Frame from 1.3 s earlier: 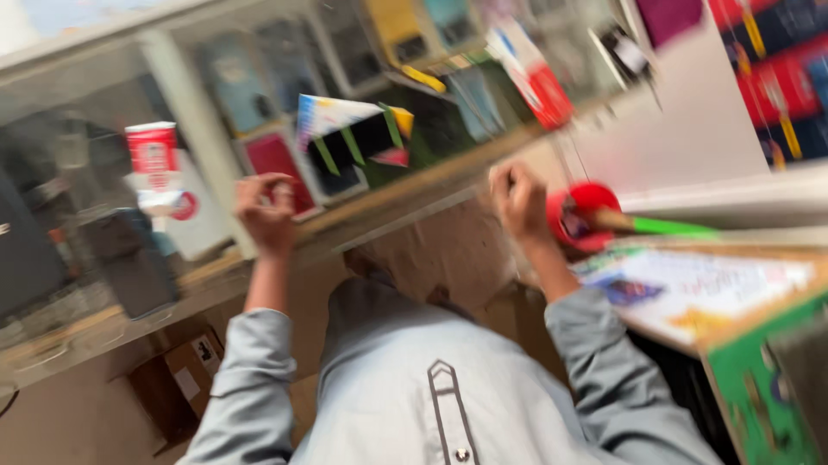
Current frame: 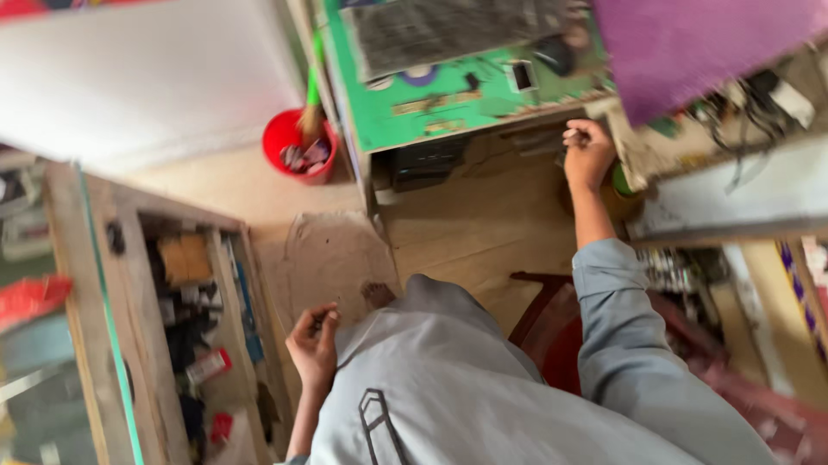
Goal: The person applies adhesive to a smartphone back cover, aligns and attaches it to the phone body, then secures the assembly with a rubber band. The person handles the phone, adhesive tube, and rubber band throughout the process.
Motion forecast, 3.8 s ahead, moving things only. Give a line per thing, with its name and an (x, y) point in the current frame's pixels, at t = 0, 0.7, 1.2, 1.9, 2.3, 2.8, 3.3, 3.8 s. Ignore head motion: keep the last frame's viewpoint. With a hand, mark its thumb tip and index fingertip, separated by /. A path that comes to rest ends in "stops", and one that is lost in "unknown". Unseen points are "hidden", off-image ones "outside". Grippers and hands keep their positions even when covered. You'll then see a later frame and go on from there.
small phone LCD screen: (521, 75) (521, 75) (521, 75) (565, 137) (599, 121) hidden hidden hidden
small yellow screwdriver: hidden (690, 106) (690, 124) (690, 124) hidden hidden hidden hidden
left hand: (329, 314)/(330, 309) (403, 265)/(404, 261) (424, 249)/(425, 245) (390, 264)/(392, 257) (376, 281)/(377, 276) (311, 359)/(308, 354) outside outside
right hand: (575, 128)/(571, 121) (679, 108)/(680, 100) (469, 112)/(487, 94) (547, 172)/(557, 154) (578, 138)/(587, 132) (352, 313)/(353, 312) (123, 446)/(125, 441) outside

